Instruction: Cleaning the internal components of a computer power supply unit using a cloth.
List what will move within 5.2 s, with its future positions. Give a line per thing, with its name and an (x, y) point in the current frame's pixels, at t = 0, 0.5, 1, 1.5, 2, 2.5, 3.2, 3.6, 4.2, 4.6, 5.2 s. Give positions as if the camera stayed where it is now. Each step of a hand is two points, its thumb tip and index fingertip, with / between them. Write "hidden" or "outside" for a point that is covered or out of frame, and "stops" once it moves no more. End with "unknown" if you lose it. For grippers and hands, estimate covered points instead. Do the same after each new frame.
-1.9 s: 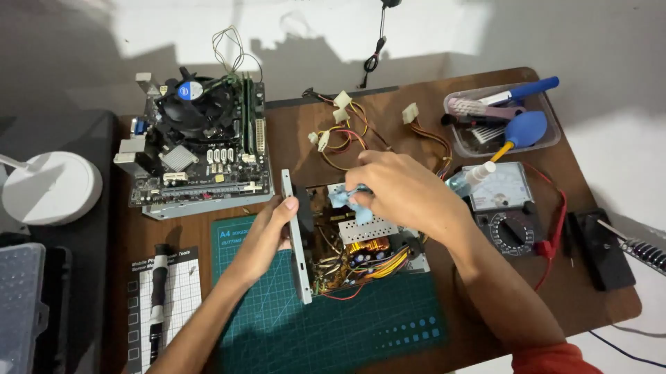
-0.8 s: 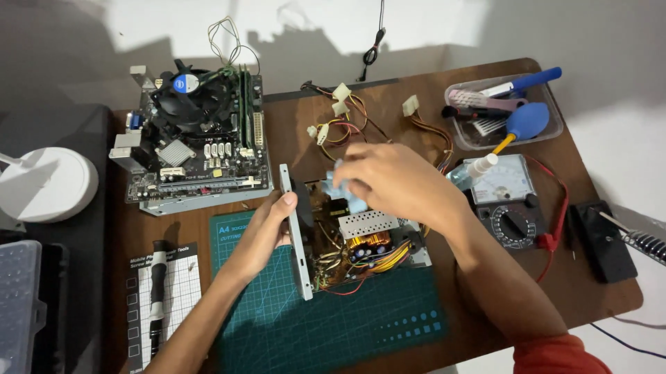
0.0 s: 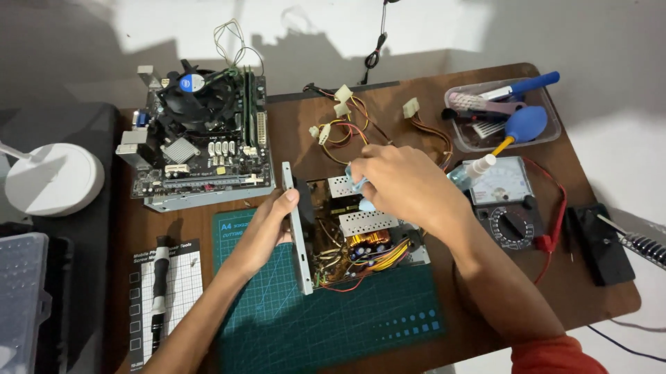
light blue cleaning cloth: (359, 188) (341, 190) (346, 180) (356, 181) (358, 179) (345, 215) (345, 223) (382, 216) (377, 213) (341, 188) (349, 184)
right hand: (373, 186)/(368, 188) (357, 194)/(348, 196) (364, 190)/(356, 183) (367, 184)/(353, 172) (373, 189)/(380, 190) (360, 232)/(359, 223) (354, 242)/(355, 233) (390, 226)/(394, 219) (394, 220)/(381, 215) (355, 181)/(346, 182) (360, 186)/(350, 186)

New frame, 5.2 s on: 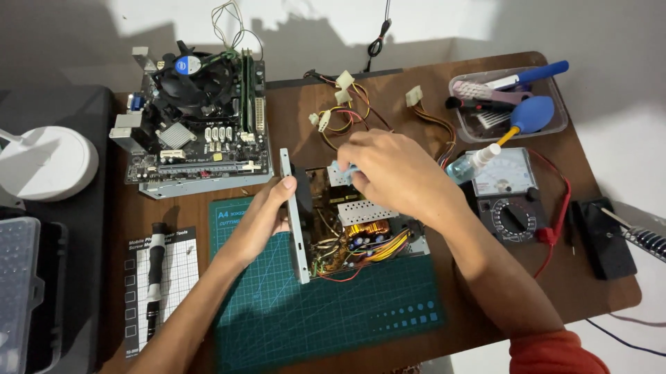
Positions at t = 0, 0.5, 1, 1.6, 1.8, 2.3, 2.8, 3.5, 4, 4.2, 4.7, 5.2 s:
light blue cleaning cloth: (349, 172) (337, 179) (343, 175) (347, 173) (331, 181) (334, 176) (341, 171) (338, 171) (343, 164) (343, 170) (351, 173) (349, 170)
right hand: (359, 175)/(349, 174) (350, 174)/(337, 181) (347, 184)/(343, 186) (343, 179)/(338, 179) (329, 190)/(321, 184) (340, 172)/(326, 170) (339, 170)/(328, 169) (352, 175)/(329, 162) (348, 166)/(327, 150) (346, 167)/(331, 161) (349, 184)/(343, 175) (351, 175)/(343, 170)

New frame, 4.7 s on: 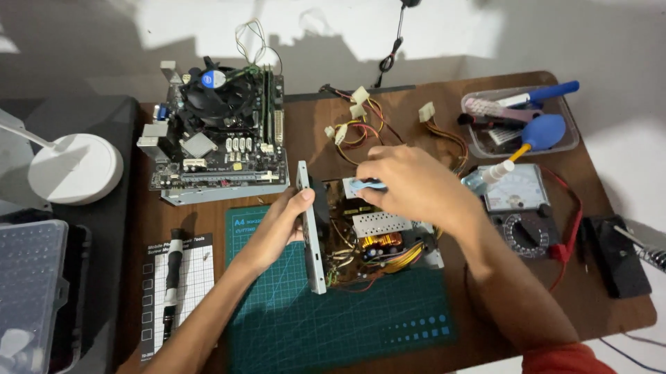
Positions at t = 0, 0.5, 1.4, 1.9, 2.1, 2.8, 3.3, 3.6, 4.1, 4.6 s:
light blue cleaning cloth: (365, 186) (364, 183) (374, 185) (369, 183) (373, 208) (370, 221) (403, 223) (347, 202) (331, 190) (332, 222)
right hand: (364, 196)/(358, 187) (366, 188)/(358, 183) (381, 194)/(374, 194) (389, 191)/(384, 196) (386, 215)/(378, 217) (379, 229)/(376, 227) (414, 226)/(415, 228) (353, 203)/(340, 206) (334, 196)/(318, 190) (334, 228)/(316, 224)

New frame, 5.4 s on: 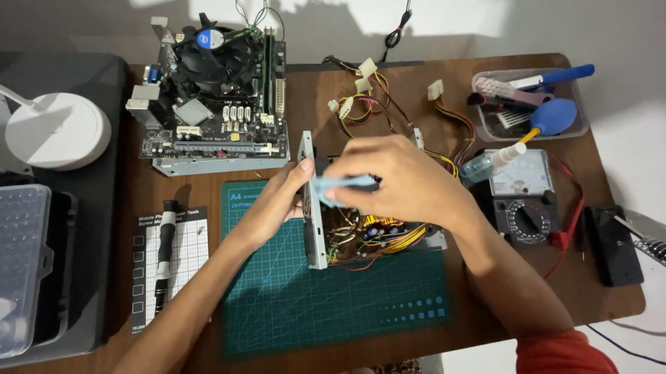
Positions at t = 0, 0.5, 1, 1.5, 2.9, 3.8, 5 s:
light blue cleaning cloth: (337, 189) (349, 200) (350, 232) (346, 229) (351, 198) (350, 192) (356, 167)
right hand: (336, 193)/(327, 193) (345, 191)/(334, 194) (347, 248)/(345, 226) (343, 254)/(341, 237) (362, 210)/(358, 212) (347, 204)/(347, 193) (354, 164)/(356, 145)

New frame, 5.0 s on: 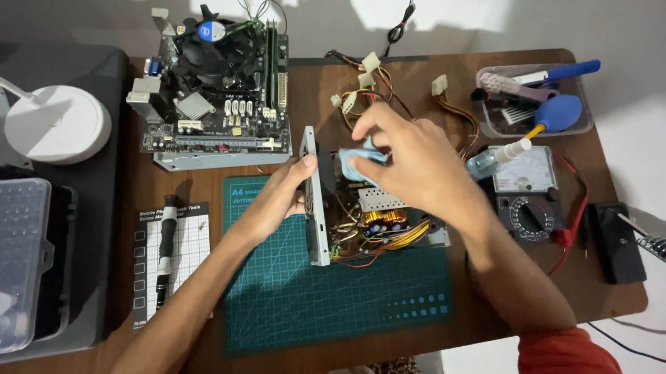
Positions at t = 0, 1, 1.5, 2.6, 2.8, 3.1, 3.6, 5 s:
light blue cleaning cloth: (360, 162) (379, 216) (377, 195) (362, 157) (364, 172) (367, 172) (362, 184) (378, 198)
right hand: (358, 158)/(360, 140) (402, 205)/(397, 198) (397, 198)/(373, 190) (374, 163)/(359, 161) (377, 157)/(356, 154) (385, 141)/(367, 149) (379, 196)/(385, 198) (401, 187)/(367, 205)

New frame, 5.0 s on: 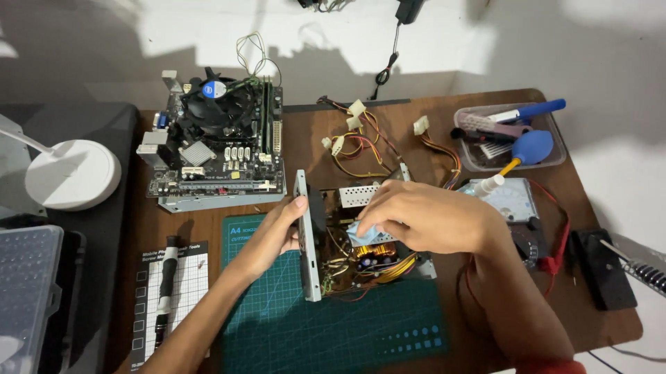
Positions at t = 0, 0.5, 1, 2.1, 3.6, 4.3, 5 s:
light blue cleaning cloth: (366, 233) (366, 234) (372, 234) (365, 235) (356, 197) (356, 201) (364, 191)
right hand: (387, 222)/(356, 240) (378, 244)/(356, 234) (373, 231)/(365, 229) (372, 231)/(360, 223) (372, 204)/(346, 175) (382, 194)/(342, 186) (374, 199)/(363, 185)

